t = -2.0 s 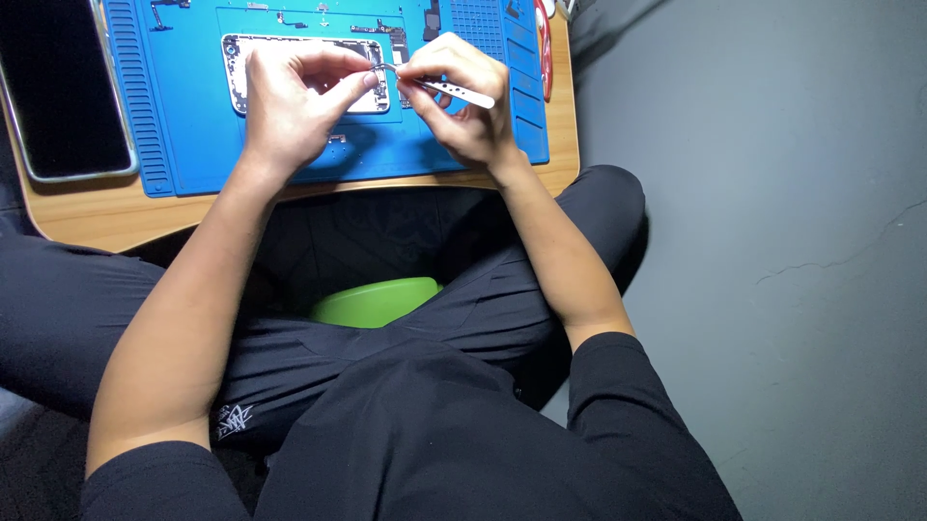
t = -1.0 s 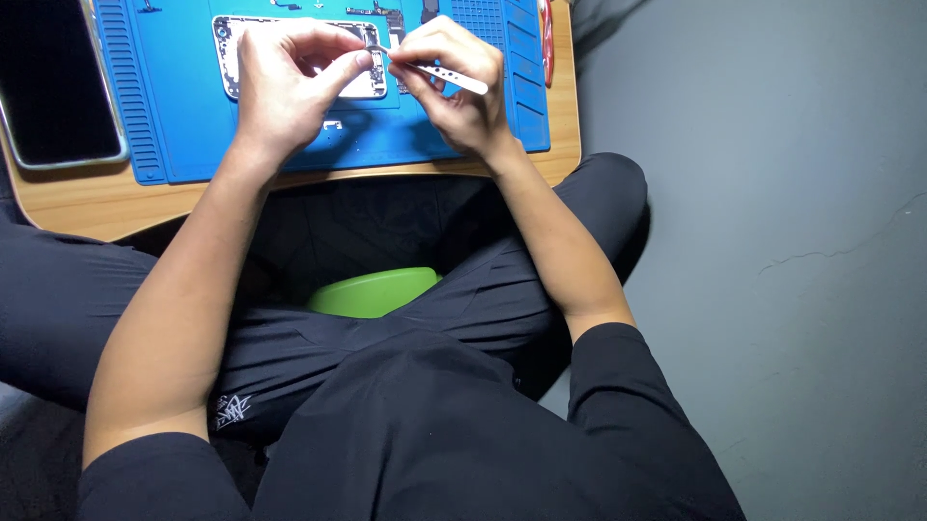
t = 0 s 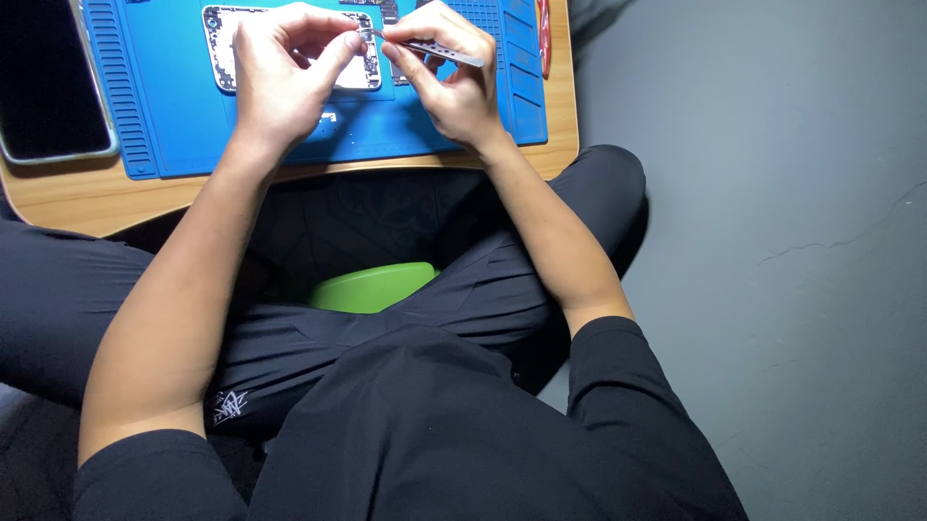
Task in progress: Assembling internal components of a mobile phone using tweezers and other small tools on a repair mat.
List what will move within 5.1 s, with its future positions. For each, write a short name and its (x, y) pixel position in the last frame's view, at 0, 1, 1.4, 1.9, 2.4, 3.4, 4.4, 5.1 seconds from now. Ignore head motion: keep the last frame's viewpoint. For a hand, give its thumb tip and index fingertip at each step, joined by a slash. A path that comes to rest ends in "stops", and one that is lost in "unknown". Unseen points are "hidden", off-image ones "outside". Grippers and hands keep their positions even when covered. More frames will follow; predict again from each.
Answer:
left hand: (361, 34)/(361, 29) (360, 36)/(362, 41) (358, 36)/(362, 42) (355, 35)/(358, 45) (354, 39)/(356, 45) (357, 36)/(362, 50) stops

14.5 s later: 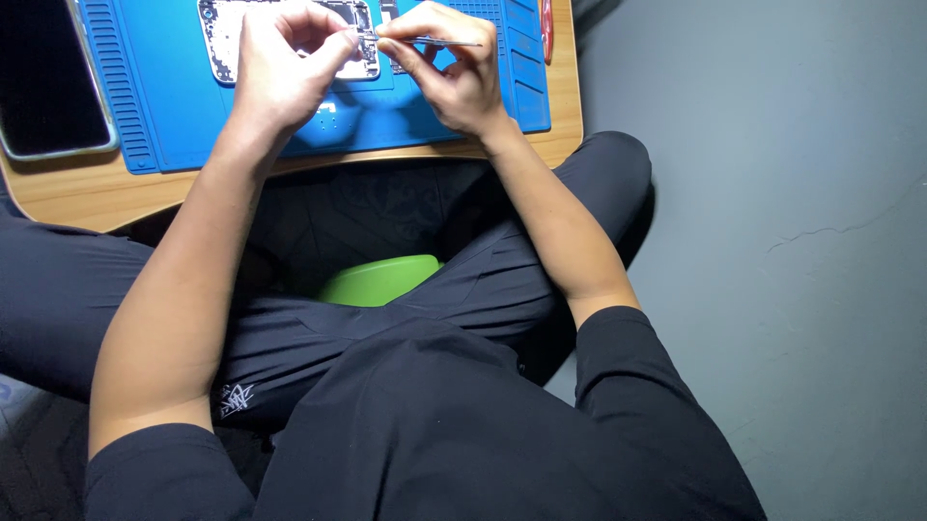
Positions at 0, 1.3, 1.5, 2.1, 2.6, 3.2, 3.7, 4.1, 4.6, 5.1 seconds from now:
perforated metal tweezers: (419, 41) (416, 44) (415, 43) (412, 50) (412, 52) (419, 50) (414, 55) (457, 23) (431, 46) (423, 48)
tiny phone component: (358, 33) (352, 39) (352, 38) (351, 41) (351, 43) (358, 39) (354, 45) (395, 23) (377, 48) (372, 48)
left hand: (353, 34)/(356, 45) (345, 42)/(356, 58) (345, 40)/(357, 51) (346, 47)/(350, 53) (349, 45)/(350, 52) (352, 39)/(355, 49) (346, 45)/(351, 53) (363, 38)/(358, 41) (358, 76)/(348, 57) (359, 71)/(356, 58)
right hand: (380, 46)/(379, 36) (376, 49)/(374, 41) (376, 47)/(375, 39) (373, 51)/(374, 46) (374, 52)/(375, 47) (381, 51)/(379, 45) (376, 57)/(377, 50) (421, 22)/(416, 14) (402, 47)/(401, 46) (394, 49)/(394, 47)

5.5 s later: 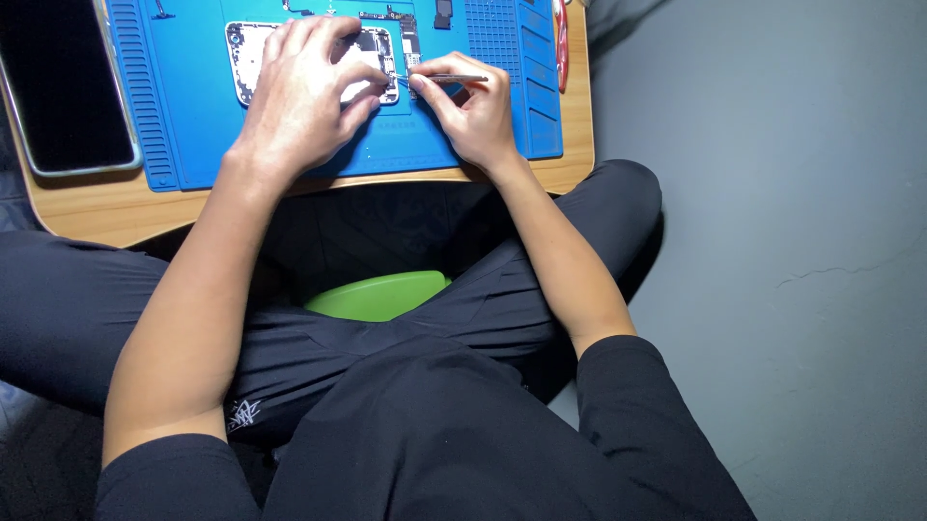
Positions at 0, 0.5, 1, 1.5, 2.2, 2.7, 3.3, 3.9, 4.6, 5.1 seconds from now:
perforated metal tweezers: (440, 77) (441, 77) (440, 78) (448, 79) (440, 99) (429, 104) (429, 106) (439, 94) stops
left hand: (377, 96)/(378, 80) (377, 96)/(377, 77) (378, 95)/(389, 73) (378, 94)/(383, 71) (375, 104)/(375, 77) (378, 101)/(375, 77) (378, 98)/(377, 78) (377, 98)/(375, 70) (386, 97)/(381, 60) (388, 94)/(379, 69)
right hand: (413, 77)/(412, 74) (414, 76)/(411, 75) (412, 79)/(413, 74) (422, 76)/(420, 74) (419, 90)/(412, 84) (412, 97)/(404, 89) (411, 98)/(402, 89) (412, 85)/(404, 78) stops

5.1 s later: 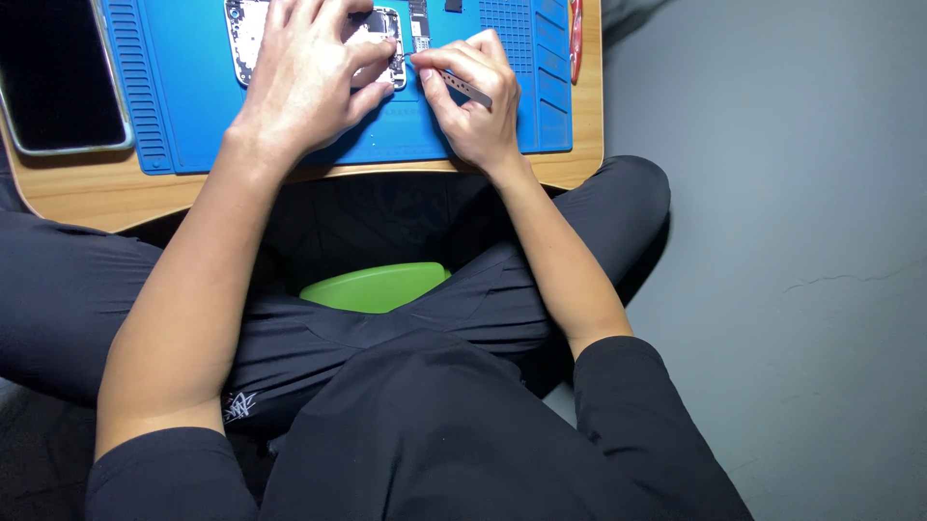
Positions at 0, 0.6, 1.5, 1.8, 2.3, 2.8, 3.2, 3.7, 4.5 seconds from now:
perforated metal tweezers: (448, 80) (446, 83) (466, 78) (456, 80) (451, 80) (454, 79) (474, 71) (487, 71) hidden
left hand: (396, 78)/(387, 51) (395, 78)/(388, 54) (392, 84)/(390, 57) (393, 85)/(395, 59) (392, 85)/(392, 59) (391, 85)/(383, 38) (388, 91)/(382, 15) (389, 92)/(385, 37) (388, 87)/(389, 40)
right hand: (422, 66)/(414, 58) (423, 69)/(415, 66) (444, 57)/(431, 58) (433, 61)/(423, 62) (426, 66)/(419, 61) (432, 61)/(423, 58) (450, 51)/(440, 42) (458, 47)/(452, 48) outside

